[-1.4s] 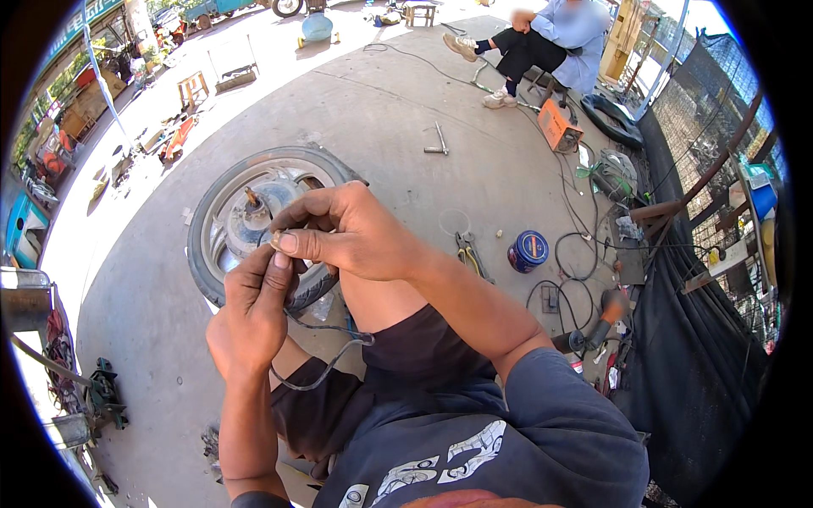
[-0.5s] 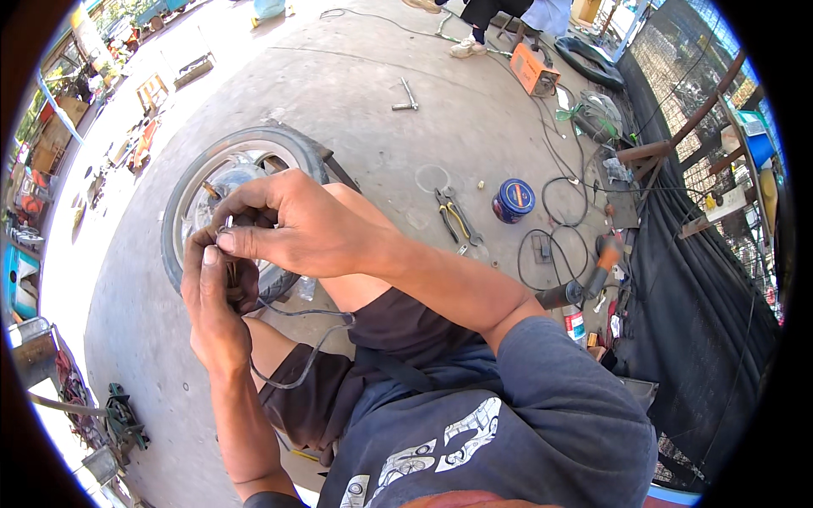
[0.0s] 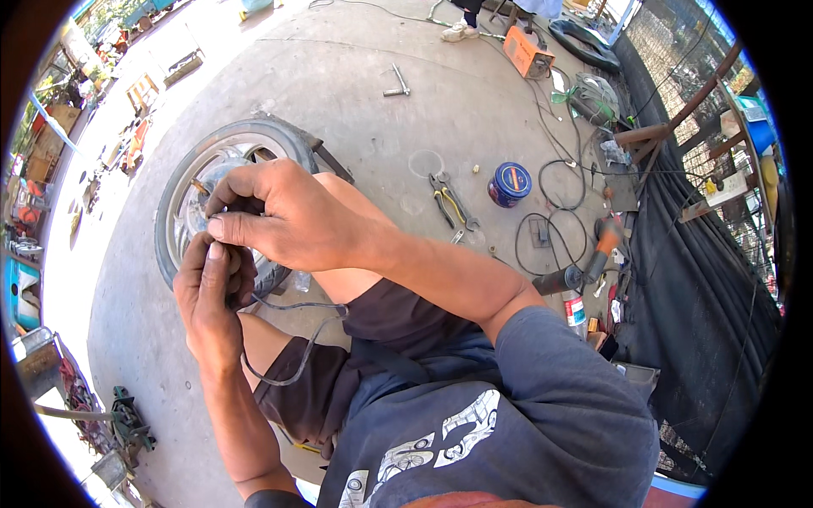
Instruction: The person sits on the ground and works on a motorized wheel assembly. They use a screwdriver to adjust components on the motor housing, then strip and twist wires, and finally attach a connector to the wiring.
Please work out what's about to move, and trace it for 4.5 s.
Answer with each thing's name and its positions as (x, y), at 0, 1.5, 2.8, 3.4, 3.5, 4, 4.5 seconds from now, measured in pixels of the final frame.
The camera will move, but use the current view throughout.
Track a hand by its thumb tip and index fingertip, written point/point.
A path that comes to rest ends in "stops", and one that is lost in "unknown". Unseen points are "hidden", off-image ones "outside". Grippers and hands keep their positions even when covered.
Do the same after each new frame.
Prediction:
black motor cable with wire terminals: (292, 306) (280, 293) (281, 303) (299, 297) (299, 296) (290, 287) (278, 265)
silver adjustable wrench: (457, 237) (457, 237) (457, 237) (457, 237) (457, 237) (447, 242) (415, 194)
left hand: (215, 239)/(235, 237) (214, 242)/(231, 242) (199, 258)/(216, 257) (196, 250)/(213, 252) (198, 249)/(215, 251) (205, 242)/(221, 242) (209, 226)/(224, 234)
right hand: (217, 227)/(217, 221) (492, 246)/(494, 240) (465, 264)/(470, 264) (455, 267)/(462, 267) (453, 262)/(461, 262) (449, 247)/(459, 252) (426, 202)/(430, 212)

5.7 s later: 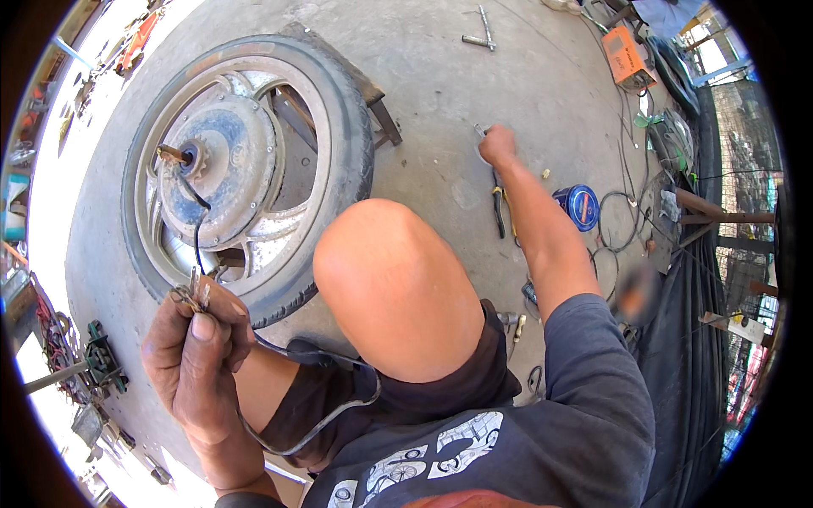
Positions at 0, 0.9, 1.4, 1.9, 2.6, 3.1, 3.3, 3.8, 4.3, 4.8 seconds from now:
black motor cable with wire terminals: (302, 354) (299, 366) (301, 349) (312, 369) (326, 387) (319, 394) (316, 401) (310, 410) (299, 411) (306, 401)
silver adjustable wrench: (484, 136) (449, 136) (423, 128) (418, 185) (474, 218) (472, 219) (476, 208) (473, 182) (442, 146) (449, 152)
left hand: (198, 313)/(225, 320) (188, 337)/(215, 338) (196, 313)/(223, 315) (199, 338)/(223, 339) (192, 382)/(218, 369) (189, 383)/(215, 373) (194, 393)/(218, 378) (195, 390)/(223, 375) (195, 369)/(225, 364) (187, 372)/(218, 359)
right hand: (489, 141)/(488, 138) (453, 143)/(452, 142) (427, 140)/(426, 136) (422, 197)/(421, 196) (475, 223)/(471, 221) (474, 221)/(474, 221) (475, 215)/(475, 214) (470, 189)/(471, 186) (443, 154)/(443, 152) (447, 166)/(449, 164)

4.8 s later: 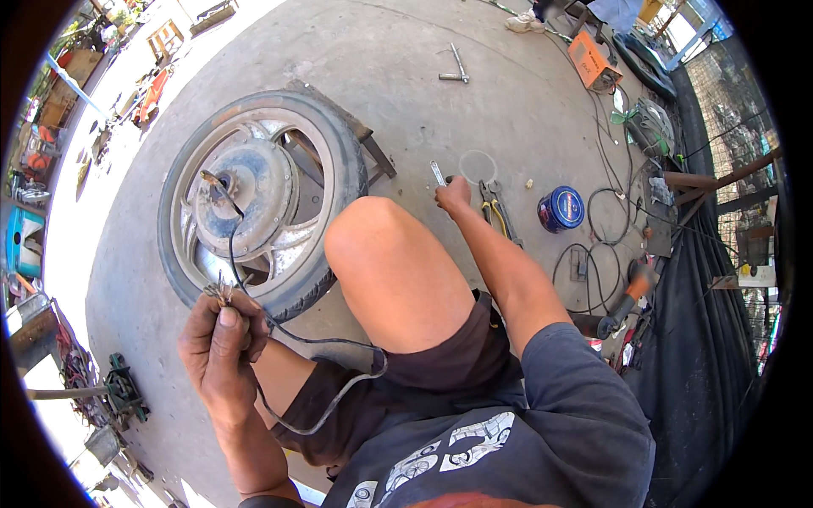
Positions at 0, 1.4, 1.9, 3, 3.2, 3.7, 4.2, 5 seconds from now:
black motor cable with wire terminals: (315, 342) (313, 387) (321, 412) (319, 419) (315, 416) (337, 405) (337, 394) (328, 405)
silver adjustable wrench: (440, 178) (459, 211) (450, 196) (470, 236) (488, 275) (489, 296) (488, 290) (478, 276)
left hand: (223, 306)/(247, 307) (214, 341)/(242, 342) (217, 365)/(244, 361) (222, 359)/(253, 354) (214, 347)/(242, 346) (201, 355)/(227, 347) (199, 344)/(223, 340) (207, 351)/(231, 348)
right hand: (441, 191)/(443, 190) (459, 216)/(461, 214) (450, 204)/(452, 205) (473, 249)/(476, 240) (494, 286)/(495, 279) (489, 310)/(494, 302) (487, 302)/(491, 293) (475, 287)/(483, 279)

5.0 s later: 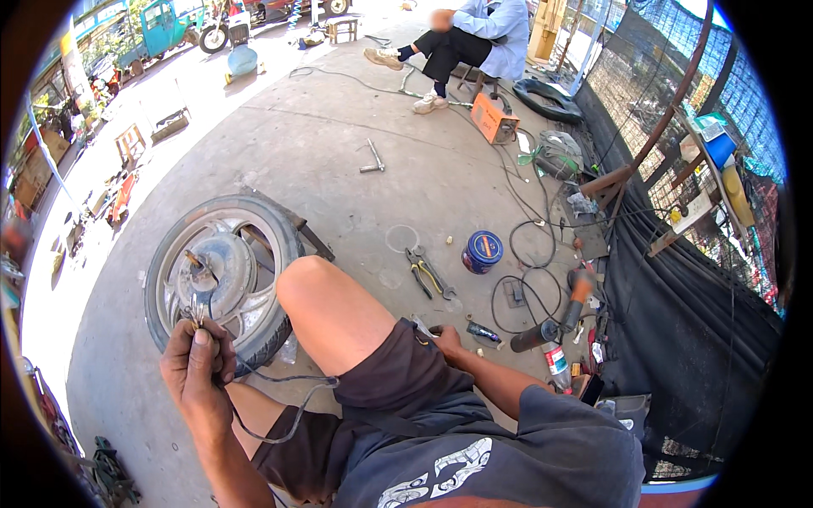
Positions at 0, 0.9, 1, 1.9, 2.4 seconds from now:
right hand: (425, 338)/(431, 331) (420, 347)/(427, 343) stops

